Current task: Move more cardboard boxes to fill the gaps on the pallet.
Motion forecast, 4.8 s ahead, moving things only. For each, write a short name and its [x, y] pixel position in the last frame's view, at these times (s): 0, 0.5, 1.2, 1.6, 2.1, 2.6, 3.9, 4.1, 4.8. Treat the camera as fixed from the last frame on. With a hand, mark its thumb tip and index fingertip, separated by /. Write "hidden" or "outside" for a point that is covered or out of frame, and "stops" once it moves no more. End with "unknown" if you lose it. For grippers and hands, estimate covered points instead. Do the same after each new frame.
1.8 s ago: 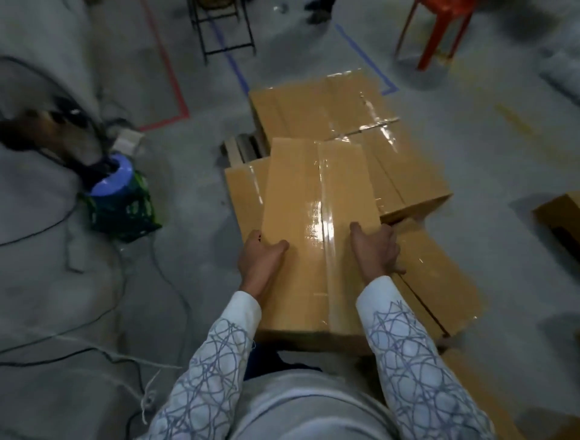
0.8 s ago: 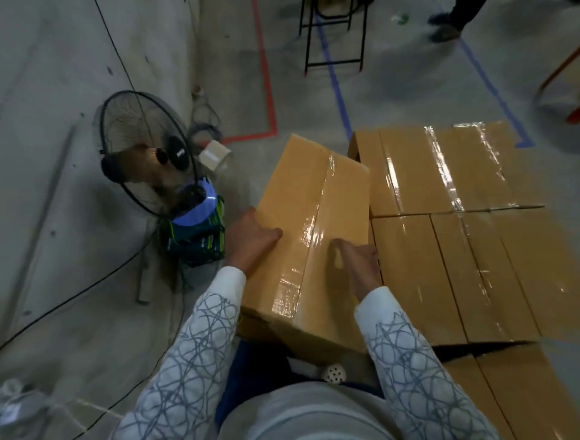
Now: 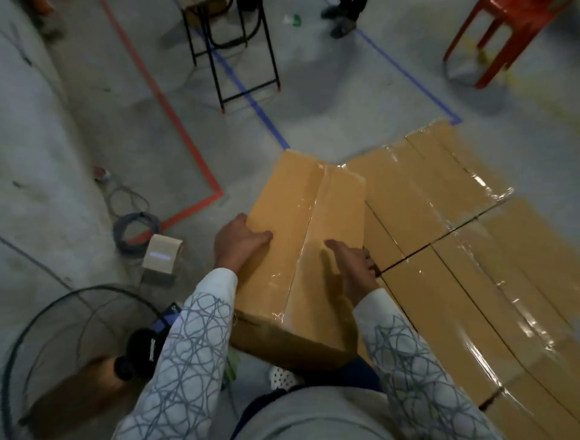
taped brown cardboard box: [306, 245] [317, 134] [328, 166] [306, 200] [307, 230] [315, 236] [326, 245] [326, 243] [325, 239]
left hand: [274, 231]/[256, 225] [294, 110]/[281, 105] [341, 122]/[354, 124] [327, 164]/[336, 173] [317, 201]/[327, 204] [327, 220]/[335, 221] [315, 194]/[310, 181] [313, 190]/[310, 187] [316, 183]/[320, 180]
right hand: [326, 238]/[359, 250] [336, 129]/[357, 165] [325, 184]/[311, 214] [298, 194]/[283, 200] [293, 230]/[276, 234] [306, 240]/[291, 249] [297, 224]/[289, 239] [291, 216]/[285, 232] [292, 209]/[283, 228]

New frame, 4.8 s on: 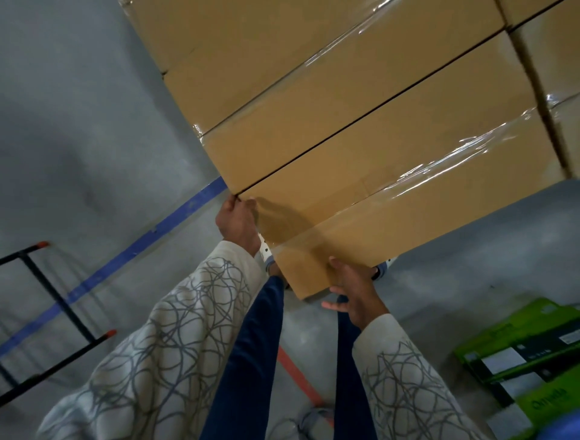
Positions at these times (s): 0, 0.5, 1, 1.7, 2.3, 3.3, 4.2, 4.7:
taped brown cardboard box: [399, 179] [397, 179] [394, 182] [386, 191] [418, 182] [418, 177] [430, 174] [418, 171]
left hand: [255, 200]/[245, 189] [251, 199]/[226, 194] [249, 201]/[229, 193] [358, 165]/[354, 139] [419, 106]/[412, 96] [439, 117]/[422, 66] [443, 116]/[421, 67] [332, 171]/[295, 157]
right hand: [327, 256]/[359, 264] [321, 260]/[336, 264] [319, 258]/[326, 261] [458, 191]/[513, 205] [470, 185]/[497, 193] [467, 184]/[493, 197] [481, 139]/[524, 102] [452, 112]/[506, 79]

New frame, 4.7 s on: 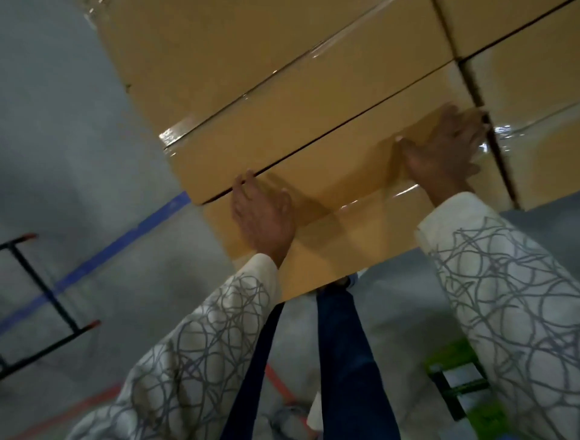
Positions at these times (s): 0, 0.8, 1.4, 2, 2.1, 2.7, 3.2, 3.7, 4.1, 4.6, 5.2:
taped brown cardboard box: [358, 200] [346, 202] [343, 202] [339, 204] [336, 205] [335, 206] [330, 208] [338, 205] stops
left hand: [284, 192]/[249, 176] [224, 211]/[217, 205] [218, 204]/[201, 199] [216, 200]/[204, 196] [217, 200]/[205, 195] [226, 206]/[212, 195] [261, 189]/[231, 181] [433, 183]/[410, 141] [438, 280]/[372, 209] unknown
right hand: [400, 140]/[454, 110] [362, 141]/[439, 102] [359, 146]/[445, 86] [354, 148]/[438, 78] [354, 149]/[439, 78] [360, 146]/[442, 69] [381, 146]/[457, 108] [443, 184]/[503, 166] [470, 268]/[534, 216] outside unknown

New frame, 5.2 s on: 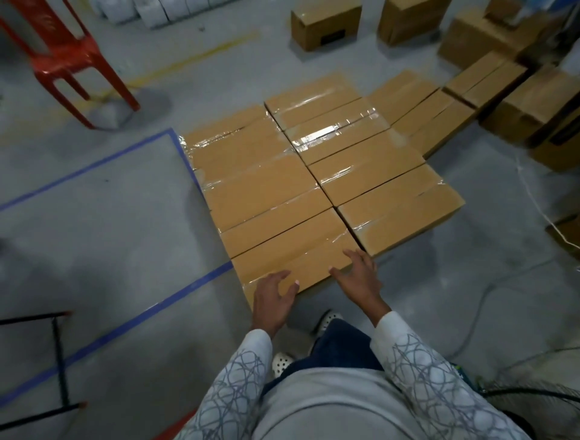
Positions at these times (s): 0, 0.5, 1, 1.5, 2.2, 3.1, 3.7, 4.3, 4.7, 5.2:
left hand: [296, 282]/[290, 271] [294, 248]/[290, 240] [251, 237]/[259, 225] [230, 276]/[241, 260] [235, 266]/[241, 259] stops
right hand: [330, 268]/[343, 251] [327, 245]/[339, 241] [267, 251]/[286, 253] [244, 285]/[266, 294] [248, 290]/[268, 308] [256, 290]/[278, 302] [256, 291]/[279, 302] [257, 290]/[279, 301] [257, 290]/[279, 301] [254, 284]/[273, 294]

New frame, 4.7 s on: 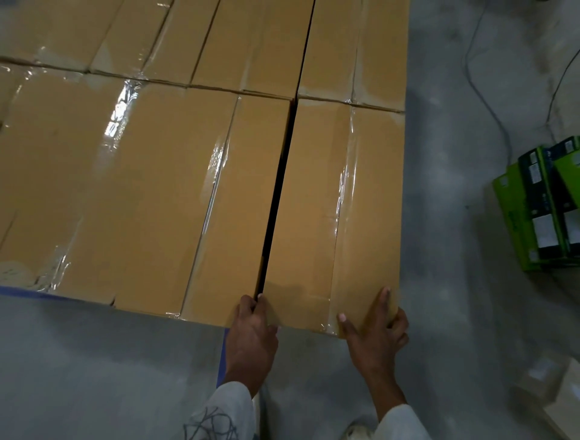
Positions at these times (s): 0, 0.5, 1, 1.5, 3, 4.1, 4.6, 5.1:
taped brown cardboard box: [210, 201] [210, 201] [214, 201] [218, 199] [217, 194] [221, 193] stops
left hand: [277, 327]/[262, 298] [276, 332]/[262, 303] [170, 316]/[140, 296] [159, 316]/[127, 286] [153, 317]/[134, 282] [149, 305]/[133, 270] [149, 304]/[135, 272] [151, 287]/[144, 276]
right hand: [340, 316]/[387, 290] [331, 314]/[372, 292] [206, 318]/[235, 285] [199, 311]/[241, 283] [196, 306]/[230, 279] [206, 324]/[236, 280] [202, 320]/[236, 282] [191, 338]/[227, 294]

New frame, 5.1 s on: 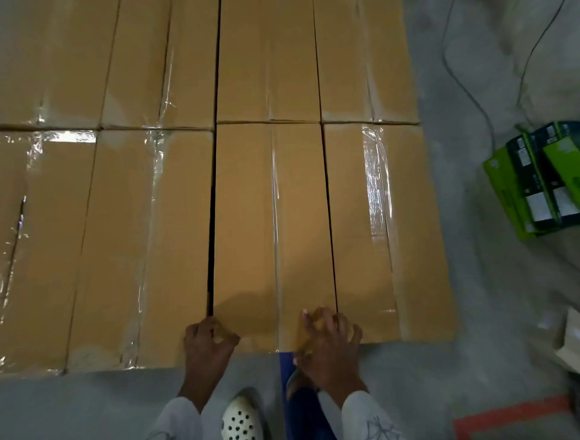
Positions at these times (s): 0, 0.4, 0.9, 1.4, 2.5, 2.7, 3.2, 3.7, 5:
taped brown cardboard box: [147, 245] [147, 245] [147, 245] [147, 245] [147, 245] [147, 245] [147, 245] [161, 238] [169, 234]
left hand: [241, 340]/[224, 328] [239, 252]/[226, 250] [236, 149]/[222, 153] [236, 138]/[228, 131] [236, 140]/[220, 123] [242, 165]/[222, 149] [165, 355]/[138, 331] [56, 374]/[72, 368] [88, 360]/[94, 349]
right hand: [294, 378]/[307, 328] [301, 253]/[307, 236] [291, 161]/[307, 141] [286, 162]/[306, 142] [287, 161]/[306, 143] [273, 178]/[289, 156] [189, 306]/[206, 269] [171, 386]/[173, 328] [177, 389]/[193, 337]

